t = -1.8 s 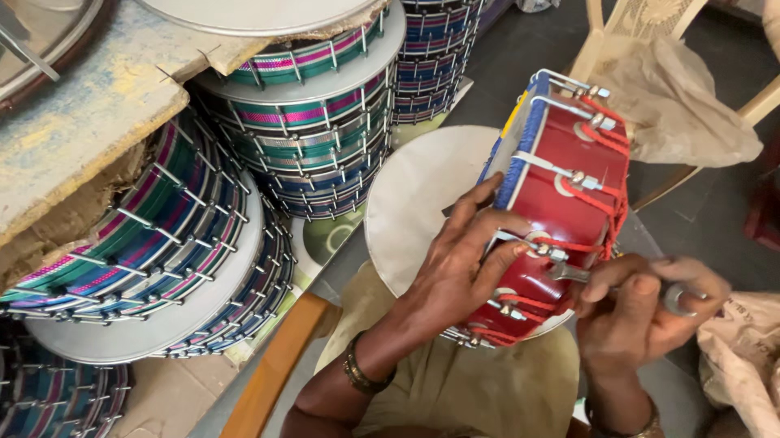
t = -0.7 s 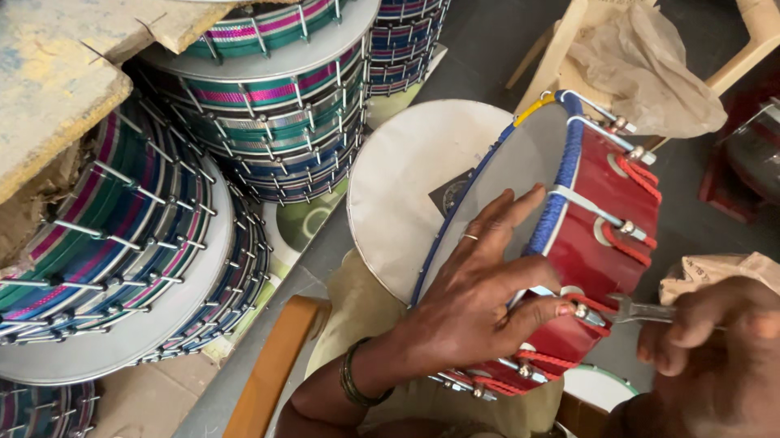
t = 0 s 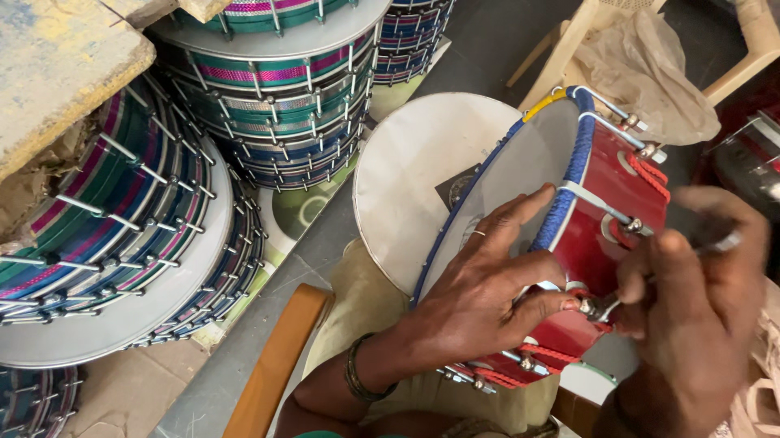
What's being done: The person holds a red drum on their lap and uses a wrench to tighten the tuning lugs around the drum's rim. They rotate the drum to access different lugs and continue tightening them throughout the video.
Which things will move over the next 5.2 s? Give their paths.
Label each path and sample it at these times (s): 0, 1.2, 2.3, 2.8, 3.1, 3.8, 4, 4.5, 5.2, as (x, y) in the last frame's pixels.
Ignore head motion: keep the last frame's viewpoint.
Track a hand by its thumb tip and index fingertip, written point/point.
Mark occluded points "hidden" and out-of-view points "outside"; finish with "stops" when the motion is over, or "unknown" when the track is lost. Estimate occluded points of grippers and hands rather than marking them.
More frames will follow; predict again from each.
red drum with blue rim and orange rope: (551, 237) (555, 248) (550, 240) (556, 249) (555, 248) (559, 240) (559, 239) (563, 251) (568, 255)
steel wrench: (664, 274) (673, 308) (679, 279) (613, 374) (685, 374) (677, 298) (679, 287) (672, 319) (686, 308)
left hand: (569, 306)/(547, 294) (572, 308)/(559, 298) (558, 300)/(546, 290) (554, 293)/(547, 280) (558, 300)/(550, 285) (562, 303)/(544, 292) (562, 306)/(545, 292) (566, 317)/(549, 299) (565, 309)/(550, 295)
right hand: (671, 235)/(691, 202) (724, 282)/(742, 249) (696, 224)/(716, 196) (637, 383)/(640, 354) (708, 349)/(726, 312) (719, 270)/(733, 244) (707, 238)/(719, 223) (697, 302)/(725, 275) (724, 275)/(736, 258)

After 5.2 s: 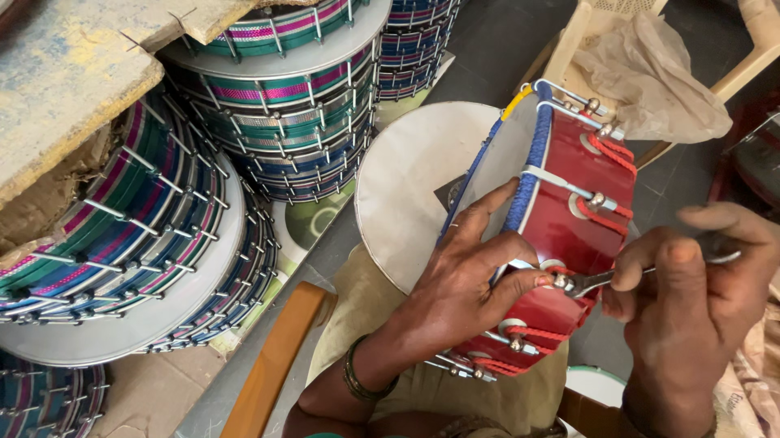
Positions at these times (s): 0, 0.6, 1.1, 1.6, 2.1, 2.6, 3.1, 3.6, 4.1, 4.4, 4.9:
red drum with blue rim and orange rope: (542, 229) (541, 227) (544, 233) (541, 222) (545, 225) (540, 229) (542, 223) (532, 228) (523, 232) (525, 238) (523, 248)
steel wrench: (652, 270) (576, 340) (667, 282) (640, 239) (627, 314) (662, 267) (619, 306) (656, 353) (629, 311) (638, 323) (680, 249)
left hand: (541, 280)/(528, 268) (536, 274)/(524, 260) (544, 286)/(530, 274) (543, 283)/(533, 269) (542, 278)/(528, 264) (536, 276)/(527, 262) (533, 273)/(521, 258) (528, 268)/(518, 256) (523, 224)/(517, 187) (538, 203)/(540, 183) (533, 235)/(539, 214)
right hand: (682, 235)/(696, 220) (595, 378)/(606, 350) (712, 255)/(716, 237) (657, 185)/(661, 172) (635, 312)/(662, 294) (697, 244)/(711, 227) (651, 301)/(664, 275) (626, 340)/(651, 355) (660, 312)/(683, 310) (670, 320)/(696, 313) (756, 230)/(696, 261)

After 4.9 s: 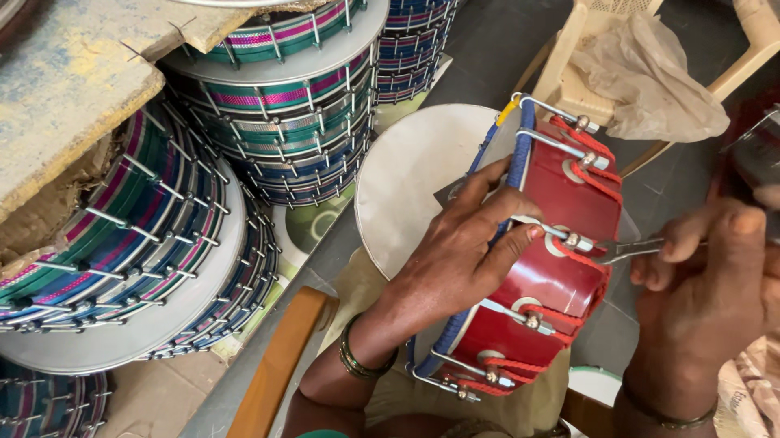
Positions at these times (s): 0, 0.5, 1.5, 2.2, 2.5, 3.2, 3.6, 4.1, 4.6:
red drum with blue rim and orange rope: (520, 247) (519, 244) (513, 228) (514, 235) (513, 238) (505, 218) (506, 223) (501, 224) (498, 223)
steel wrench: (676, 246) (667, 207) (663, 215) (631, 298) (667, 241) (646, 247) (638, 220) (628, 182) (646, 276)
left hand: (530, 234)/(535, 213) (537, 240)/(540, 220) (531, 218)/(534, 201) (533, 222)/(539, 205) (534, 226)/(540, 208) (524, 217)/(527, 208) (532, 213)/(535, 197) (524, 225)/(529, 209) (520, 235)/(524, 232)
right hand: (751, 225)/(693, 257) (696, 153)/(699, 141) (726, 195)/(701, 179) (625, 342)/(612, 333) (748, 246)/(695, 268) (646, 259)/(661, 253) (701, 298)/(686, 293) (649, 133)/(644, 121) (662, 252)/(653, 266)

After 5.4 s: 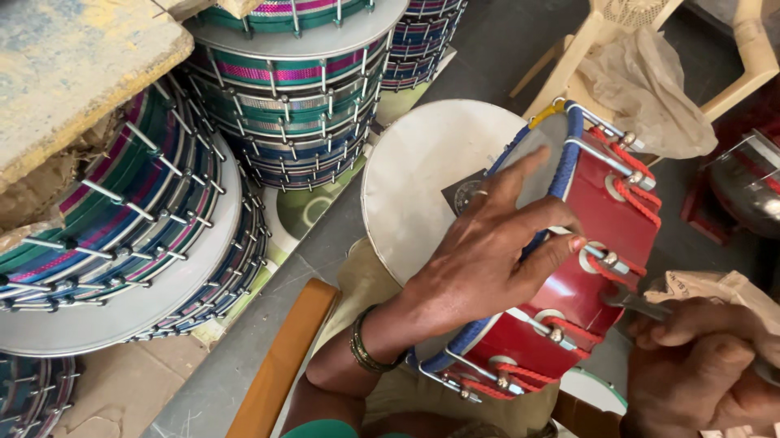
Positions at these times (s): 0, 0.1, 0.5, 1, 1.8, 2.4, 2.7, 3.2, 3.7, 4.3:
red drum with blue rim and orange rope: (542, 251) (544, 251) (552, 251) (536, 255) (496, 232) (542, 277) (571, 233) (573, 224) (571, 226) (579, 242)
steel wrench: (682, 325) (675, 325) (665, 311) (683, 307) hidden hidden hidden hidden (678, 245) (700, 342)
left hand: (576, 247)/(573, 225) (598, 221)/(587, 204) (620, 190)/(660, 154) (587, 170)/(594, 137) (463, 131)/(460, 121) (525, 248)/(535, 238) (556, 242)/(571, 233) (565, 254)/(576, 239) (558, 258)/(554, 239) (576, 274)/(572, 257)
right hand: (711, 356)/(706, 327) (716, 353)/(717, 323) (710, 325)/(741, 314) outside/(722, 333) (522, 209)/(517, 210) (521, 215)/(512, 212) (535, 225)/(524, 220) (574, 230)/(560, 219) (681, 237)/(695, 224) outside/(702, 372)

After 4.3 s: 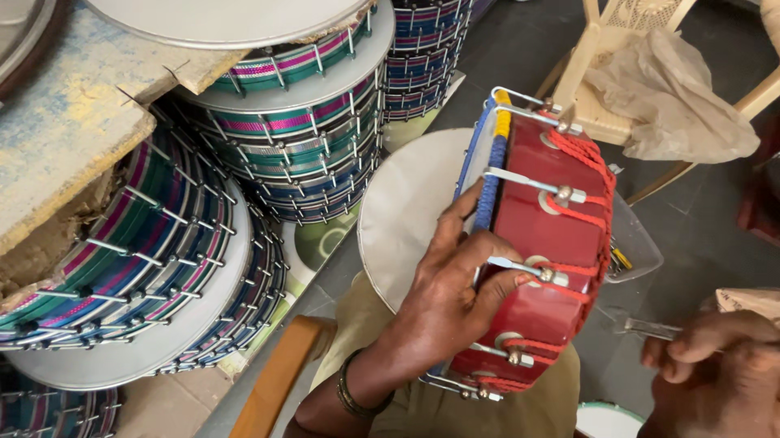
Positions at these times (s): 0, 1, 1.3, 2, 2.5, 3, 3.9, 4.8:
red drum with blue rim and orange rope: (522, 243) (546, 199) (543, 202) (545, 215) (551, 213) (535, 214) (554, 225) (555, 215)
steel wrench: (676, 335) (640, 303) (629, 331) (660, 325) (631, 331) (651, 322) (666, 284) (570, 317)
left hand: (523, 276)/(515, 259) (566, 217)/(558, 203) (568, 199)/(561, 178) (549, 298)/(542, 282) (570, 274)/(561, 264) (536, 223)/(526, 206) (560, 309)/(548, 291) (554, 258)/(546, 244)
right hand: (766, 364)/(685, 366) (672, 294)/(686, 267) (687, 372)/(649, 348) (716, 343)/(669, 353) (598, 372)/(611, 358) (716, 378)/(645, 349) (741, 272)/(696, 268) (542, 367)/(547, 349)

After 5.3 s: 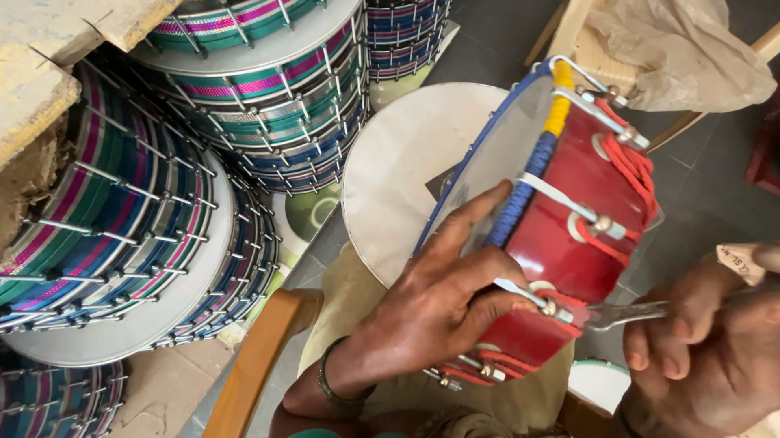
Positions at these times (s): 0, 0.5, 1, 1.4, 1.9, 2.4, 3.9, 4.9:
red drum with blue rim and orange rope: (542, 223) (546, 220) (526, 222) (532, 220) (542, 216) (496, 230) (525, 249) (493, 249)
steel wrench: (670, 309) (606, 348) (656, 333) (653, 297) (587, 345) (630, 320) (660, 308) (635, 359)
left hand: (528, 307)/(519, 287) (542, 290)/(535, 269) (503, 276)/(500, 260) (518, 311)/(519, 291) (534, 284)/(528, 261) (473, 271)/(465, 254) (533, 292)/(526, 272) (492, 251)/(485, 234)
right hand: outside/(738, 279) (569, 369)/(593, 363) (696, 374)/(681, 377) (725, 289)/(690, 264) (580, 392)/(582, 362) (693, 369)/(675, 323) (759, 341)/(683, 331) (628, 389)/(613, 378)

